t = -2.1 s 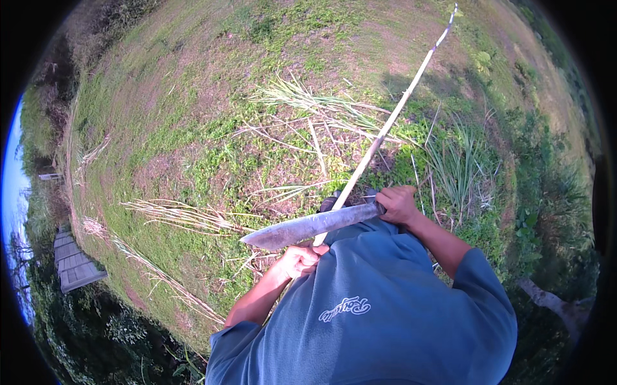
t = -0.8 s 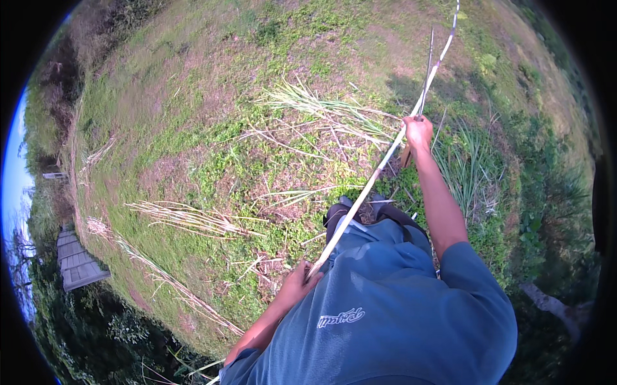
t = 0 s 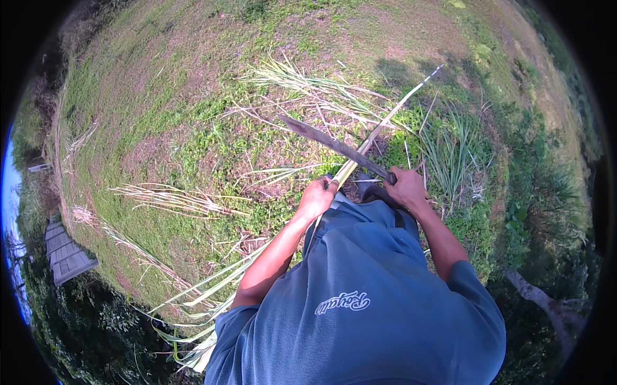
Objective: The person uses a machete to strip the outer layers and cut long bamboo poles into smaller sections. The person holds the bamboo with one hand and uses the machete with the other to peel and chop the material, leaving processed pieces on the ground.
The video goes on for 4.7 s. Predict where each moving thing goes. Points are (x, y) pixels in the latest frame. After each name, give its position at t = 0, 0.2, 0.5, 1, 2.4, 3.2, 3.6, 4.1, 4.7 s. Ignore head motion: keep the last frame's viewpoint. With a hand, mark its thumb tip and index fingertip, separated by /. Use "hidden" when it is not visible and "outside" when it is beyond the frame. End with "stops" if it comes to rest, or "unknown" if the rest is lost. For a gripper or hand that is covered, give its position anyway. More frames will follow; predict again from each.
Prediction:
machete with wooden handle: (342, 149) (366, 152) (395, 172) (409, 173) (409, 246) (428, 234) (414, 280) (389, 293) (446, 231)
long bamboo-like stalk: (366, 146) (366, 148) (363, 143) (359, 137) (371, 130) (371, 130) (371, 130) (374, 128) (377, 141)
leafy green stalk top: (220, 284) (209, 280) (208, 284) (202, 313) (233, 274) (240, 111) (460, 33) (419, 58) (384, 83)
left hand: (334, 184)/(333, 188) (334, 191)/(336, 189) (325, 187)/(324, 193) (300, 216)/(298, 220) (271, 241)/(271, 244) (302, 113)/(310, 107) (484, 79)/(487, 83) (412, 106)/(409, 102) (346, 172)/(345, 177)
right hand: (387, 182)/(393, 179) (399, 189)/(405, 188) (419, 210)/(425, 210) (412, 200)/(418, 201) (411, 271)/(416, 276) (418, 259)/(415, 269) (395, 286)/(390, 290) (380, 313)/(376, 318) (435, 257)/(434, 263)

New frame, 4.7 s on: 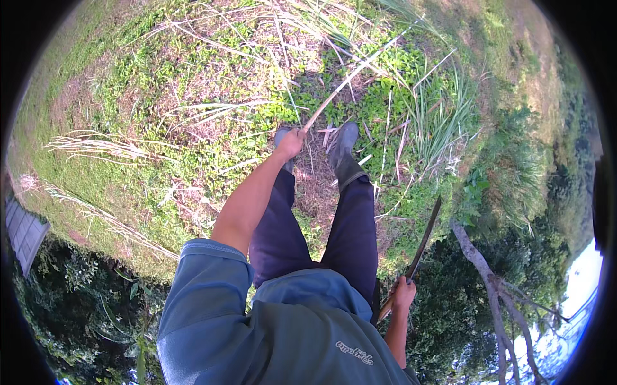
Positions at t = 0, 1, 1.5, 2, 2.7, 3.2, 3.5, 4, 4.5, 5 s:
machete with wooden handle: (419, 250) (278, 204) (208, 280) (50, 334) hidden (490, 232) (497, 315) (85, 292) (146, 210) (96, 301)
long bamboo-like stalk: (352, 77) (324, 137) (308, 96) (294, 96) (297, 101) (201, 89) (196, 94) (206, 85) (211, 84) (221, 81)
left hand: (305, 133)/(303, 136) (195, 332)/(219, 329) outside outside outside (81, 348)/(81, 344) (77, 363)/(79, 358) (74, 379)/(80, 371) outside/(89, 381) unknown
right hand: (398, 278)/(395, 284) (252, 222)/(264, 223) (189, 252)/(202, 252) (176, 330)/(169, 299) (278, 286)/(302, 272) (469, 199)/(459, 208) (414, 312)/(410, 291) (186, 339)/(200, 326) (239, 274)/(264, 261) (209, 343)/(224, 329)

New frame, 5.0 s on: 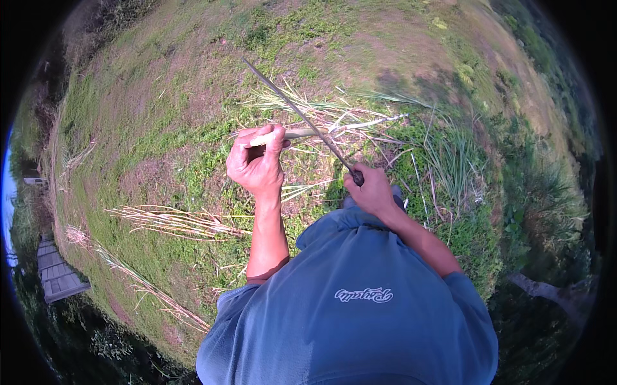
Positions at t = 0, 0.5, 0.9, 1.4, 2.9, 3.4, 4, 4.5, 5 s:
machete with wooden handle: (308, 123) (356, 130) (323, 131) (369, 136) (306, 140) (337, 141) (308, 153) (300, 156) (359, 139)
long bamboo-like stalk: (323, 131) (332, 138) (327, 129) (320, 128) (305, 134) (314, 146) (307, 143) (303, 147) (300, 148)
left hand: (268, 129)/(263, 132) (260, 125)/(262, 148) (238, 127)/(251, 154) (214, 141)/(224, 158) (207, 159)/(236, 163) (199, 182)/(243, 183) (193, 170)/(226, 171) (189, 171)/(220, 173) (191, 164)/(229, 176)
right hand: (348, 177)/(355, 177) (377, 174)/(383, 173) (365, 182)/(371, 181) (381, 173)/(390, 175) (359, 184)/(365, 183) (385, 179)/(391, 175) (364, 192)/(372, 190) (357, 193)/(363, 190) (377, 178)/(385, 178)

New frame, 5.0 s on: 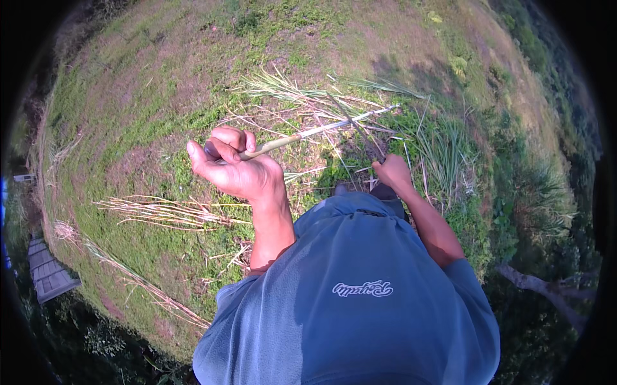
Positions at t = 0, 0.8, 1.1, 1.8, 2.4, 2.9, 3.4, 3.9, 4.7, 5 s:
machete with wooden handle: (357, 127) (329, 86) (286, 67) (335, 46) (554, 72) (550, 363) outside outside (481, 344) (503, 353)
long bamboo-like stalk: (307, 134) (309, 137) (313, 142) (329, 129) (491, 90) (535, 258) (491, 322) (480, 323) (505, 305) (506, 297)
left hand: (185, 151)/(228, 164) (192, 190)/(238, 168) (245, 198)/(271, 158) (304, 141)/(298, 134) (489, 86)/(495, 72) (534, 261)/(525, 255) (486, 318)/(481, 311) (478, 315)/(469, 308) (506, 307)/(497, 297) (511, 297)/(500, 290)
right hand: (375, 167)/(383, 167) (339, 151)/(348, 137) (314, 150)/(314, 135) (331, 133)/(341, 122) (491, 97)/(485, 93) (550, 312)/(552, 313) (492, 368)/(495, 361) (481, 361)/(483, 361) (476, 322)/(473, 321) (499, 335)/(496, 332)

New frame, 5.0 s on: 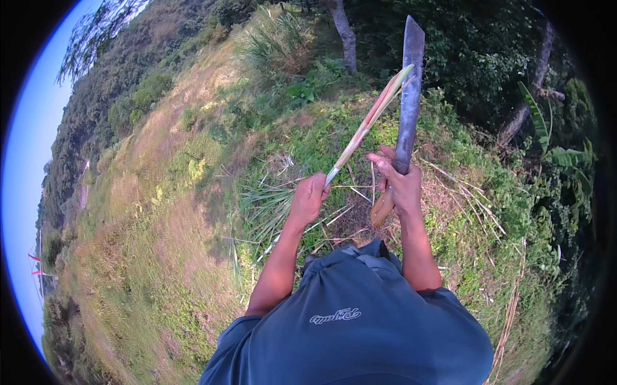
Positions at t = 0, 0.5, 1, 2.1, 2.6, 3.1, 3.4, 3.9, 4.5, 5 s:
machete with wooden handle: (407, 116) (446, 93) (467, 103) (448, 104) (438, 108) (435, 109) (409, 120) (465, 102) (480, 111) (472, 107)
long bamboo-like stalk: (330, 178) (353, 193) (357, 207) (362, 190) (364, 200) (362, 207) (354, 190) (354, 184) (368, 185) (364, 182)
left hand: (324, 176)/(326, 194) (345, 190)/(341, 210) (350, 200)/(345, 222) (358, 192)/(358, 199) (362, 199)/(361, 206) (359, 205)/(355, 218) (347, 187)/(341, 211) (345, 179)/(340, 204) (367, 171)/(368, 176) (365, 183)/(363, 184)
right hand: (380, 159)/(382, 151) (404, 154)/(398, 140) (417, 175)/(408, 158) (399, 165)/(397, 153) (402, 178)/(397, 162) (396, 178)/(399, 169) (382, 166)/(383, 165) (409, 154)/(403, 138) (420, 157)/(414, 144) (422, 147)/(417, 146)

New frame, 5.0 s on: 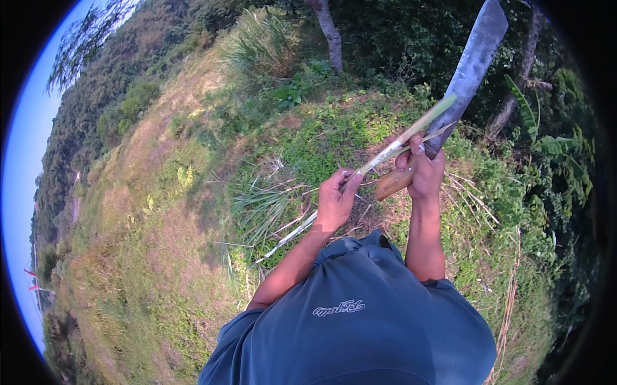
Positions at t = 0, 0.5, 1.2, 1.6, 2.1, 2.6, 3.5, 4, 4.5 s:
machete with wooden handle: (459, 96) (393, 122) (453, 90) (487, 99) (493, 110) (495, 123) (387, 105) (304, 167) (291, 354)
long bamboo-like stalk: (357, 175) (357, 167) (367, 190) (390, 179) (388, 189) (355, 211) (120, 266) outside outside
left hand: (358, 177)/(356, 178) (369, 163)/(364, 167) (387, 182)/(384, 180) (411, 171)/(408, 165) (383, 142)/(389, 150) (305, 198)/(299, 196) (115, 261)/(133, 266) outside outside
right hand: (413, 137)/(408, 137) (427, 178)/(434, 176) (429, 149)/(437, 145) (440, 135)/(440, 140) (438, 144)/(439, 149) (450, 139)/(452, 144) (378, 135)/(368, 138) (314, 201)/(311, 203) (340, 357)/(325, 347)

